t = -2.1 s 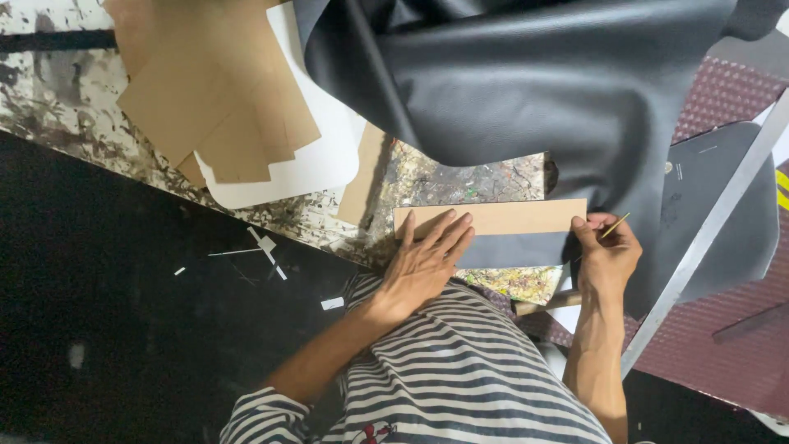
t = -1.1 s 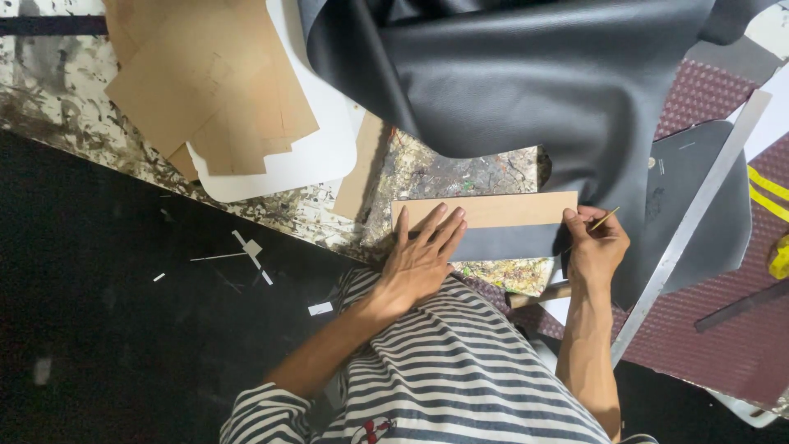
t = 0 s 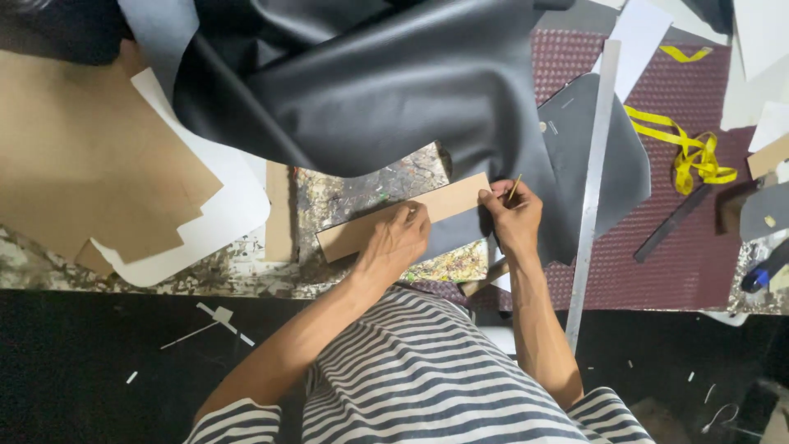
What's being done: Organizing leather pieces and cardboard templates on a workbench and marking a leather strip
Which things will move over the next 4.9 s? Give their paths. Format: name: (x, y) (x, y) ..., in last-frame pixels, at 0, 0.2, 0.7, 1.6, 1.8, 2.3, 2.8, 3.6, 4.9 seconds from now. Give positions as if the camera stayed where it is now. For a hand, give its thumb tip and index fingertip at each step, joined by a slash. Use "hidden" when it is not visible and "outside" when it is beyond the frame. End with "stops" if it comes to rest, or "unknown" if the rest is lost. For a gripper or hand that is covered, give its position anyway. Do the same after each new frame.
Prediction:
thin gold marking pen: (512, 191) (513, 191) (508, 175) (496, 170) (507, 169) (510, 169) (510, 169) (516, 200) (532, 203)
left hand: (414, 229)/(417, 225) (439, 225)/(448, 213) (444, 226)/(459, 209) (442, 225)/(464, 207) (442, 222)/(469, 199) (439, 215)/(473, 194) (440, 214)/(475, 197) (456, 213)/(482, 197) (463, 218)/(494, 201)
right hand: (480, 192)/(492, 187) (478, 195)/(489, 189) (513, 166)/(490, 173) (495, 164)/(487, 168) (509, 162)/(499, 167) (513, 163)/(504, 167) (517, 162)/(507, 166) (525, 198)/(514, 200) (554, 203)/(532, 204)

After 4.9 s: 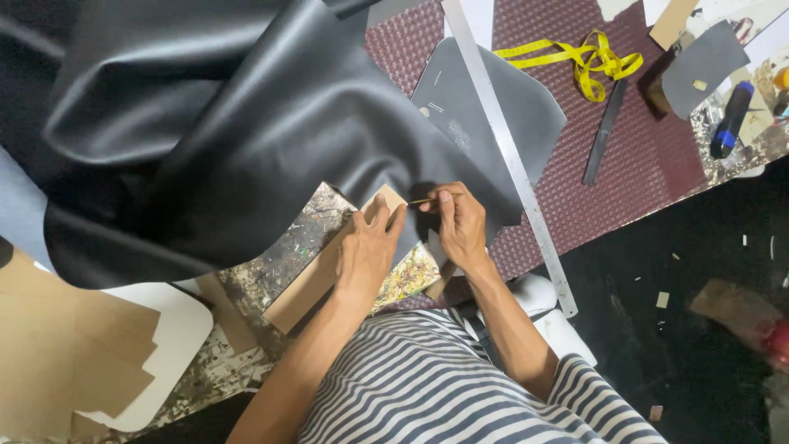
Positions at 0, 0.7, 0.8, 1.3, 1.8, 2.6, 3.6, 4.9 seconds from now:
thin gold marking pen: (427, 200) (430, 191) (428, 190) (416, 181) (431, 196) (428, 201) hidden (372, 278)
left hand: (377, 240)/(400, 209) (378, 232)/(403, 207) (379, 230)/(403, 207) (377, 232)/(405, 207) (380, 233)/(405, 208) (379, 233)/(400, 209) (367, 233)/(396, 212) (295, 284)/(300, 283)
right hand: (444, 191)/(429, 199) (438, 182)/(425, 192) (433, 181)/(421, 189) (423, 172)/(411, 181) (437, 186)/(425, 196) (436, 195)/(424, 203) (365, 261)/(366, 253) (376, 286)/(361, 255)

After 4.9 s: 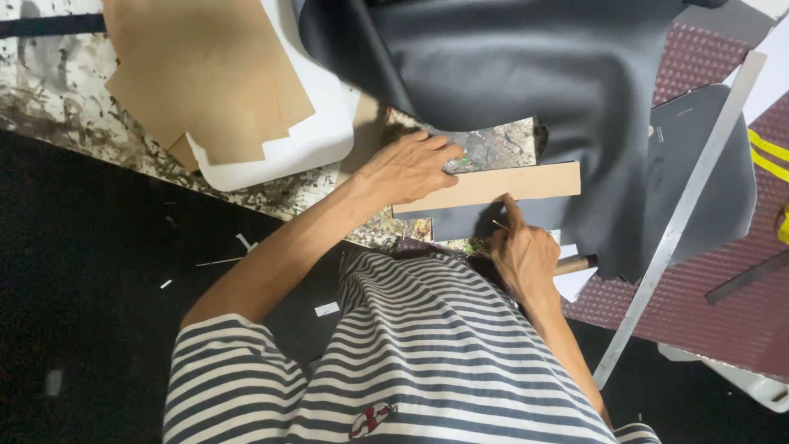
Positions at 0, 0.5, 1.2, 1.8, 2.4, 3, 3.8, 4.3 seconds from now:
thin gold marking pen: (502, 226) (502, 225) (439, 221) (409, 222) (405, 220) (456, 214) (533, 203) (556, 202)
left hand: (447, 179)/(446, 182) (448, 195)/(441, 196) (457, 196)/(448, 199) (464, 200)/(443, 188) (462, 201)/(443, 189) (440, 191)/(451, 198) (430, 185)/(451, 198) (426, 184)/(456, 198)
right hand: (503, 234)/(508, 201) (501, 235)/(506, 200) (459, 229)/(446, 222) (421, 232)/(410, 227) (418, 232)/(408, 227) (462, 218)/(459, 221) (545, 203)/(547, 206) (567, 200)/(565, 204)

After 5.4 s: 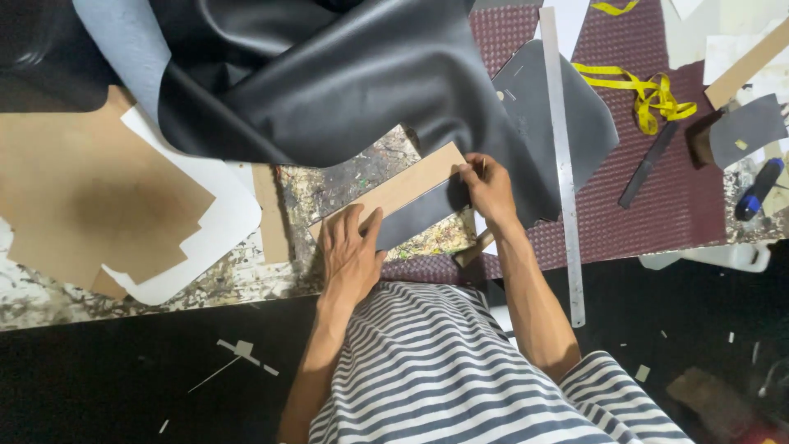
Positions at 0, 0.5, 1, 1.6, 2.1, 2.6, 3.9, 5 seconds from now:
tan cardboard strip template: (387, 196) (487, 157) (679, 139) (675, 125) (671, 106) (664, 92) (680, 96) (680, 96)
thin gold marking pen: hidden hidden (631, 240) (678, 207) (674, 193) (658, 181) (657, 191) (657, 191)
long steel ruler: (563, 164) (563, 164) (563, 164) (563, 164) (563, 164) (563, 164) (563, 164) (552, 138)
left hand: (383, 251)/(379, 211) (357, 241)/(339, 215) (449, 219)/(445, 209) (453, 214)/(451, 211) (456, 210)/(448, 225) (456, 208)/(448, 226) (456, 205)/(448, 225) (456, 209)/(447, 217)
right hand: (462, 167)/(463, 161) (564, 176)/(561, 171) (666, 211)/(670, 212) (663, 196)/(669, 202) (659, 194)/(662, 193) (655, 188)/(664, 176) (634, 181)/(630, 179) (580, 210)/(596, 198)

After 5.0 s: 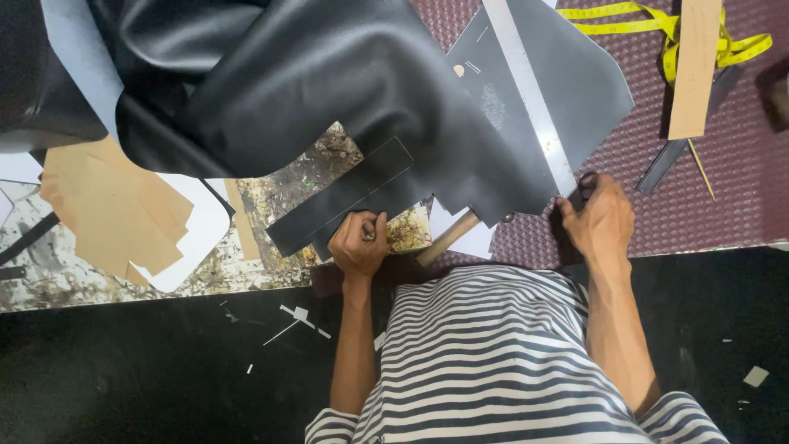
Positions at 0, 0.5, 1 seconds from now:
long steel ruler: (538, 111) (522, 127) (489, 148)
left hand: (381, 213)/(374, 221) (373, 227)/(370, 219) (276, 38)/outside
right hand: (563, 202)/(587, 186) (541, 206)/(549, 205) (455, 257)/(465, 273)

